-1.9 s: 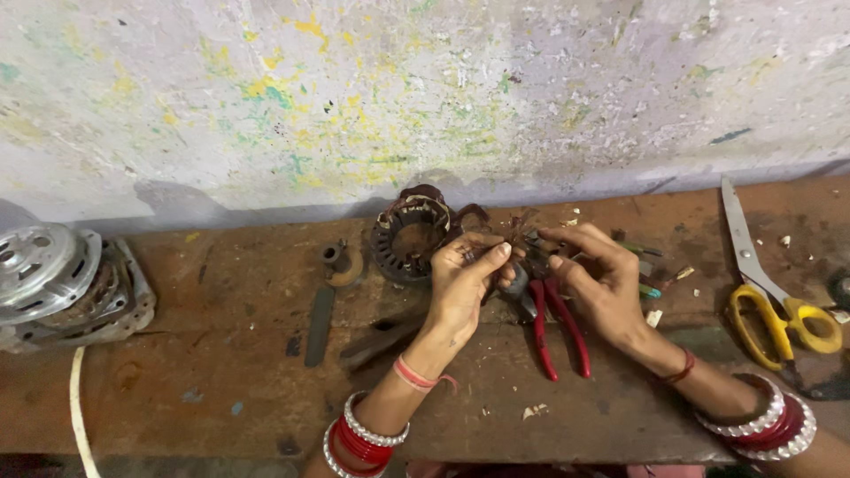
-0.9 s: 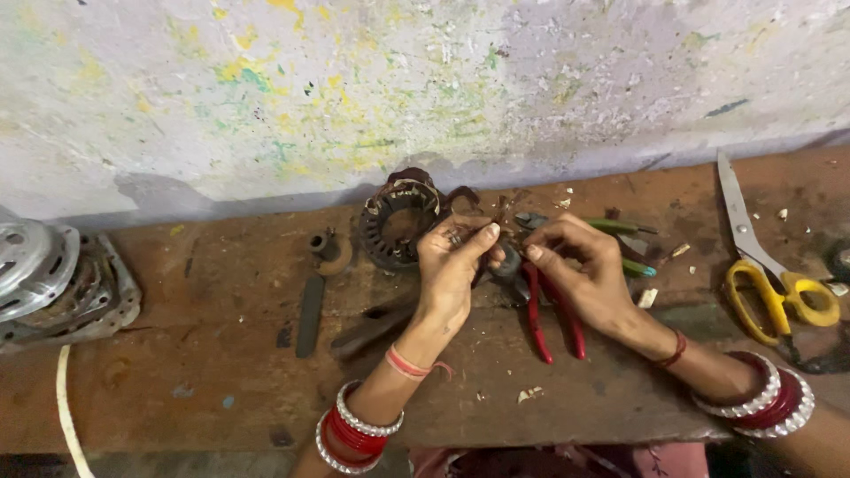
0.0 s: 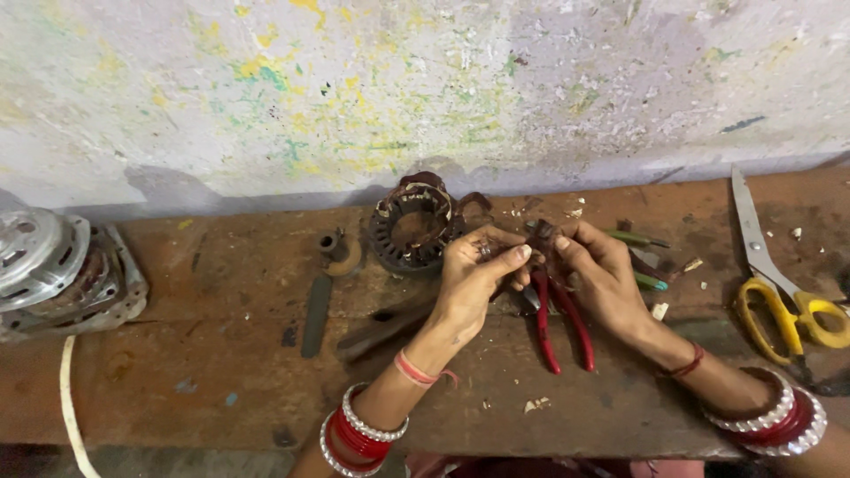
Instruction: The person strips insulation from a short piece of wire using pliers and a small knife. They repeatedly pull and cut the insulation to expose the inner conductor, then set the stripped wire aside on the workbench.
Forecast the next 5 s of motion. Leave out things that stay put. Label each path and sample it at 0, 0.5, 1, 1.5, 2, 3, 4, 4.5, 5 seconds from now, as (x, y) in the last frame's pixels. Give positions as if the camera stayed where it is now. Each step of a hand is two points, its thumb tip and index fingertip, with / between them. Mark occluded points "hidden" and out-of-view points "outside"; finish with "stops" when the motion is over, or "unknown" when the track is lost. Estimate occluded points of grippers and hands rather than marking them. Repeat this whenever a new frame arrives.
short piece of copper wire: (534, 242) (529, 238) (518, 233) stops
left hand: (522, 252)/(521, 246) (511, 245)/(511, 240) stops
right hand: (563, 241)/(550, 250) (555, 246)/(552, 230) (545, 259)/(540, 251) (547, 260)/(541, 243) (544, 259)/(538, 259) (555, 249)/(560, 229) (555, 247)/(546, 244) (550, 254)/(548, 237) (552, 255)/(552, 243)

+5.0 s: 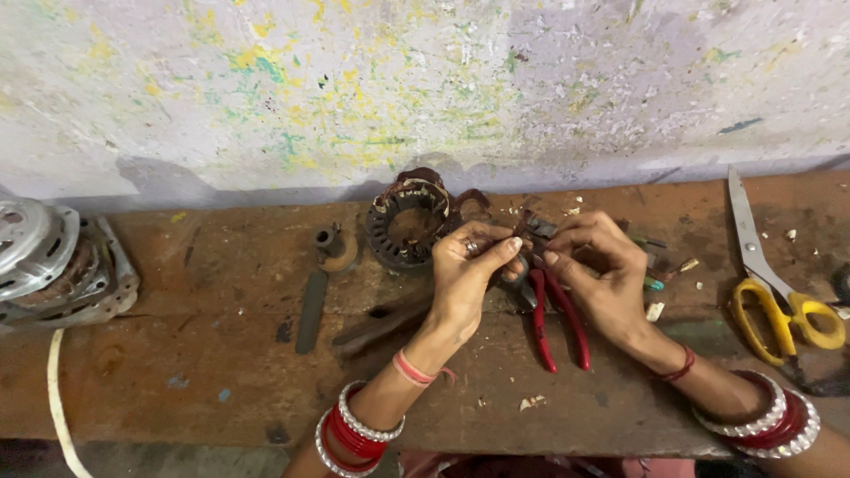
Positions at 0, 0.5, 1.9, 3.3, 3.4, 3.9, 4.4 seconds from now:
right hand: (554, 256)/(554, 244) (561, 243)/(559, 237) (553, 247)/(551, 250) (552, 258)/(536, 248) (550, 259)/(537, 248) (558, 251)/(553, 233) (573, 249)/(559, 227)

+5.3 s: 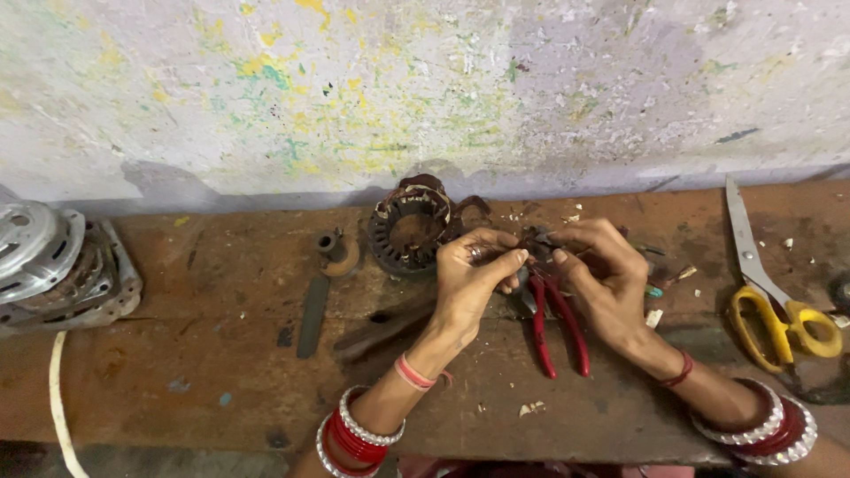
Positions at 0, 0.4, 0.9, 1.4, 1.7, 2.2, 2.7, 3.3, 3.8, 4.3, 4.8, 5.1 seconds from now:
left hand: (520, 254)/(516, 243) (518, 252)/(516, 243) (517, 252)/(515, 242) (517, 252)/(515, 241) (516, 250)/(514, 241) (518, 252)/(514, 242) (519, 249)/(518, 243) (514, 245)/(510, 237) (517, 249)/(514, 240) (515, 247)/(511, 238) (534, 263)/(534, 256) (519, 247)/(521, 243)
right hand: (562, 255)/(558, 237) (563, 253)/(557, 234) (564, 251)/(556, 232) (564, 251)/(558, 233) (562, 255)/(555, 232) (564, 251)/(550, 239) (546, 261)/(544, 253) (540, 269)/(539, 256) (557, 256)/(551, 235) (560, 255)/(559, 245) (553, 257)/(555, 255) (547, 262)/(551, 256)

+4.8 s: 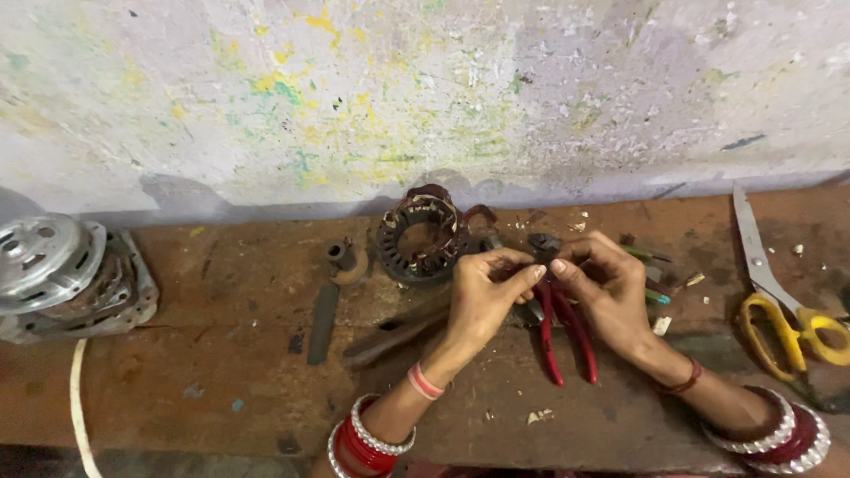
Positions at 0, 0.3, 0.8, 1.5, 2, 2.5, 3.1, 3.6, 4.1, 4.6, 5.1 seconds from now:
short piece of copper wire: (546, 264) (532, 252) (537, 251) (527, 255) (532, 253) (534, 252) (537, 256) (533, 254) (535, 257) (526, 248) (542, 260)
left hand: (537, 272)/(538, 265) (522, 256)/(525, 252) (527, 255)/(528, 253) (521, 252)/(520, 253) (526, 256)/(526, 256) (525, 258)/(524, 256) (528, 265)/(530, 250) (520, 260)/(519, 245) (523, 262)/(524, 248) (516, 255)/(516, 248) (536, 273)/(537, 260)
right hand: (556, 266)/(558, 263) (550, 271)/(554, 264) (554, 266)/(552, 247) (538, 281)/(539, 270) (553, 270)/(550, 265) (572, 253)/(565, 255) (560, 259)/(560, 261) (567, 255)/(561, 242) (563, 259)/(558, 243) (562, 262)/(554, 248) (549, 264)/(550, 267)

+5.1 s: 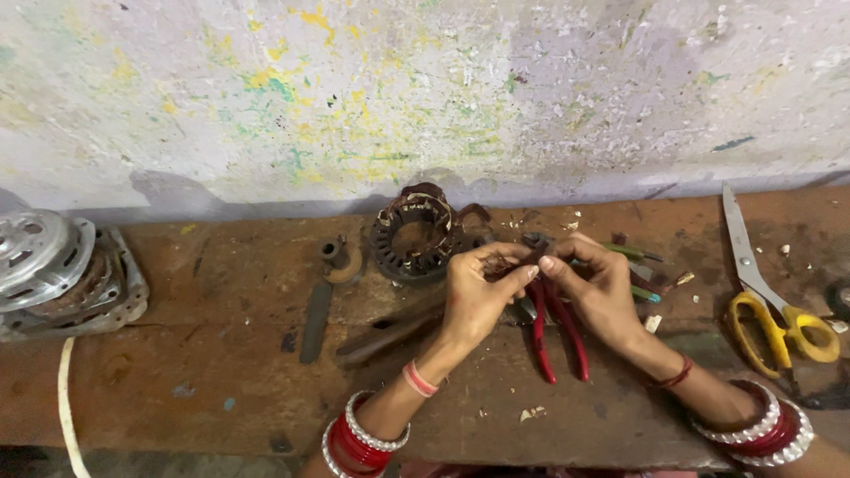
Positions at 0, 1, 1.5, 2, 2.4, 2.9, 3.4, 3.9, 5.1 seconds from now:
short piece of copper wire: (537, 259) (516, 242) (539, 266) (547, 266) (528, 266) (516, 253) (488, 275) stops
left hand: (530, 272)/(532, 258) (505, 252)/(509, 244) (533, 269)/(533, 265) (539, 278)/(541, 278) (531, 275)/(526, 267) (502, 293)/(469, 221) (481, 289)/(477, 274) stops
right hand: (544, 263)/(545, 266) (542, 271)/(544, 271) (552, 268)/(547, 251) (560, 256)/(554, 285) (543, 277)/(537, 255) (542, 263)/(537, 269) (572, 252)/(587, 229) (594, 286)/(592, 235) (570, 288)/(555, 231)

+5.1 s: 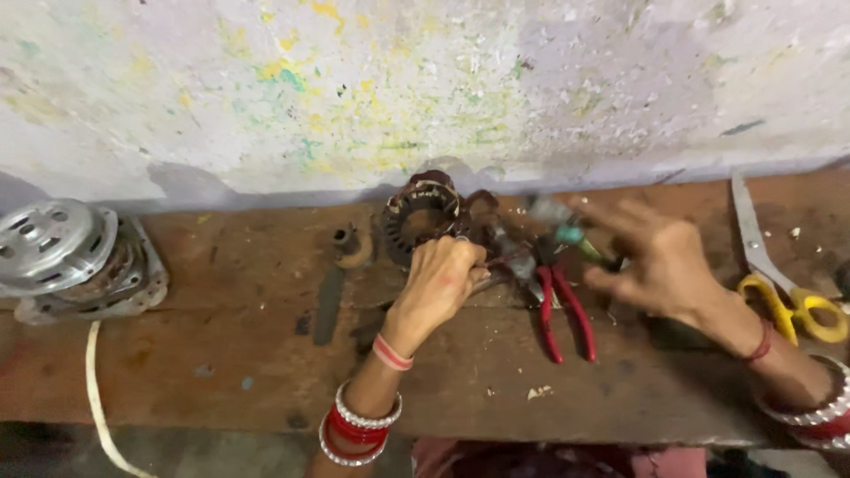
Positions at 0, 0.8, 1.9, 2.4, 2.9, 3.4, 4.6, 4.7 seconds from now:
green-handled pliers: (590, 239) (579, 253) (567, 256) (571, 246) (576, 230) (588, 227) (570, 237) (583, 221)
right hand: (572, 271)/(558, 214) (591, 283)/(574, 230) (610, 244)/(551, 231) (612, 242)/(577, 214) (582, 241)/(569, 214) (577, 230)/(575, 205) (606, 248)/(574, 217) (603, 239)/(575, 202)

